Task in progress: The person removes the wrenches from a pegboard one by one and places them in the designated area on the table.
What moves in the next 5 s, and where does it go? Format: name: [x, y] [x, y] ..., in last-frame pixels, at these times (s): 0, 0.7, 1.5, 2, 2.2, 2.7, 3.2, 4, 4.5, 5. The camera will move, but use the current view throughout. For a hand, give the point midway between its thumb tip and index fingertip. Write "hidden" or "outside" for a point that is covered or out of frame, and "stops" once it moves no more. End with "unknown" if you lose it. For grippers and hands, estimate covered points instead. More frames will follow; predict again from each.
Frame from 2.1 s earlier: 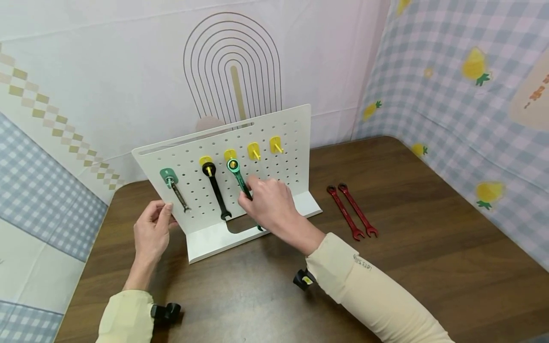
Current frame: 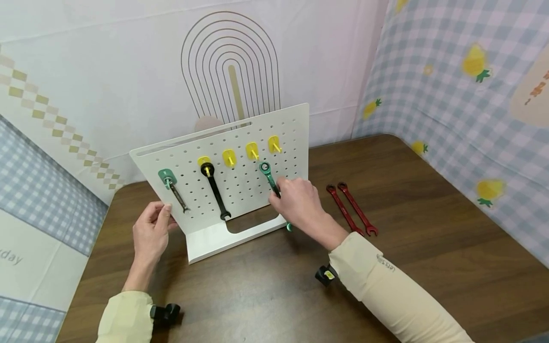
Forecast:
green combination wrench: [277, 195] [285, 193] [292, 193] [299, 192] [302, 192] [308, 192] [318, 189] [330, 186] [339, 184] [346, 185]
right hand: [280, 196] [286, 192] [294, 191] [300, 191] [302, 191] [309, 190] [320, 188] [331, 176] [338, 175] [346, 175]

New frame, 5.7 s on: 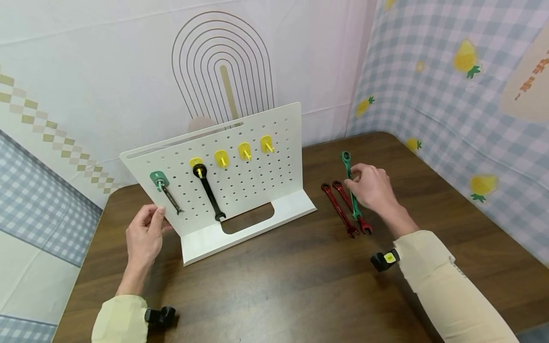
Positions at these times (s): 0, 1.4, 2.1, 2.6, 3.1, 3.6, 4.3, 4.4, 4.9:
green combination wrench: [352, 187] [368, 195] [369, 198] [368, 200] stops
right hand: [350, 176] [365, 185] [366, 189] [368, 195] [368, 196] [361, 192] [323, 185] [314, 186] [270, 191]

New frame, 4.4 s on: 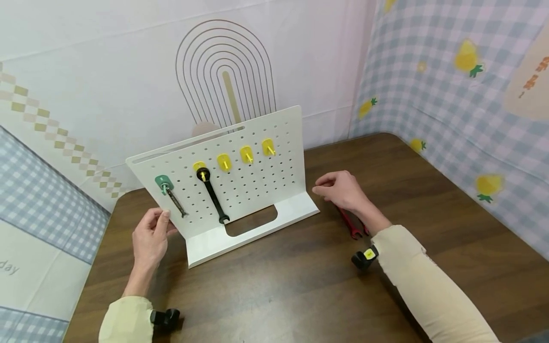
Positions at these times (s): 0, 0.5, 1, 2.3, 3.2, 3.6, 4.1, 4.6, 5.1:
black combination wrench: [214, 197] [214, 197] [214, 197] [210, 200] [214, 206] stops
right hand: [317, 188] [272, 193] [231, 203] [213, 208] [217, 210] [217, 208] [217, 206] [215, 210] [215, 211]

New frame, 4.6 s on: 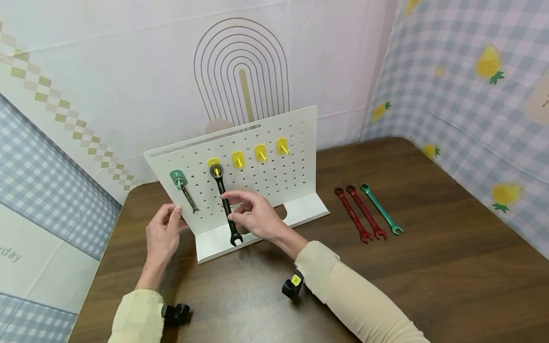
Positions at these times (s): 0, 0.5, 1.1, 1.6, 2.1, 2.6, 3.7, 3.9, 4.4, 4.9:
black combination wrench: [226, 205] [226, 205] [228, 210] [226, 209] [235, 210] [245, 212] [263, 211] [268, 210] [277, 208] [288, 207]
right hand: [227, 207] [227, 208] [228, 213] [228, 213] [235, 212] [245, 215] [264, 213] [268, 212] [278, 209] [289, 207]

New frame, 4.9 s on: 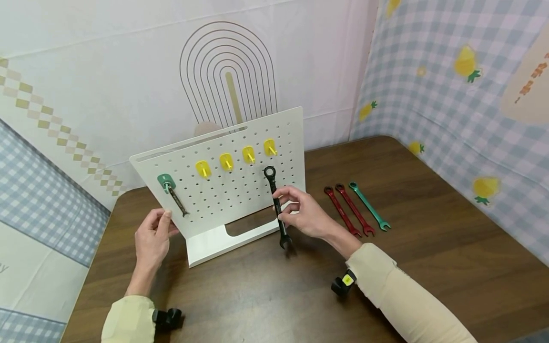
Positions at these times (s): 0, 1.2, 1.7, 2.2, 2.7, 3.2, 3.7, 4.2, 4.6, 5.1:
black combination wrench: [277, 207] [292, 205] [298, 205] [303, 204] [310, 202] [320, 199] [325, 199] [333, 199] [337, 199] [348, 197]
right hand: [278, 207] [293, 203] [297, 202] [303, 201] [311, 200] [321, 198] [326, 197] [333, 196] [338, 196] [347, 192]

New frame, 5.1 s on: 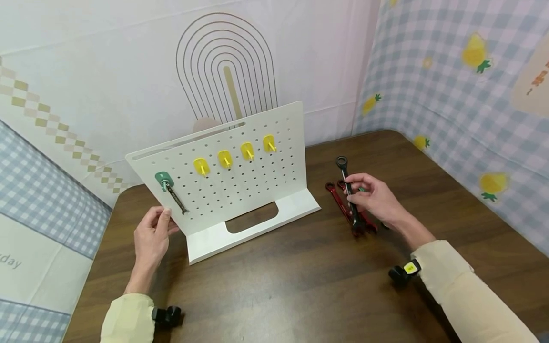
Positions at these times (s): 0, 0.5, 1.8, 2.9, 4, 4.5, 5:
black combination wrench: [350, 194] [361, 194] [376, 196] [389, 200] stops
right hand: [348, 189] [358, 188] [374, 191] [383, 193] [384, 197] stops

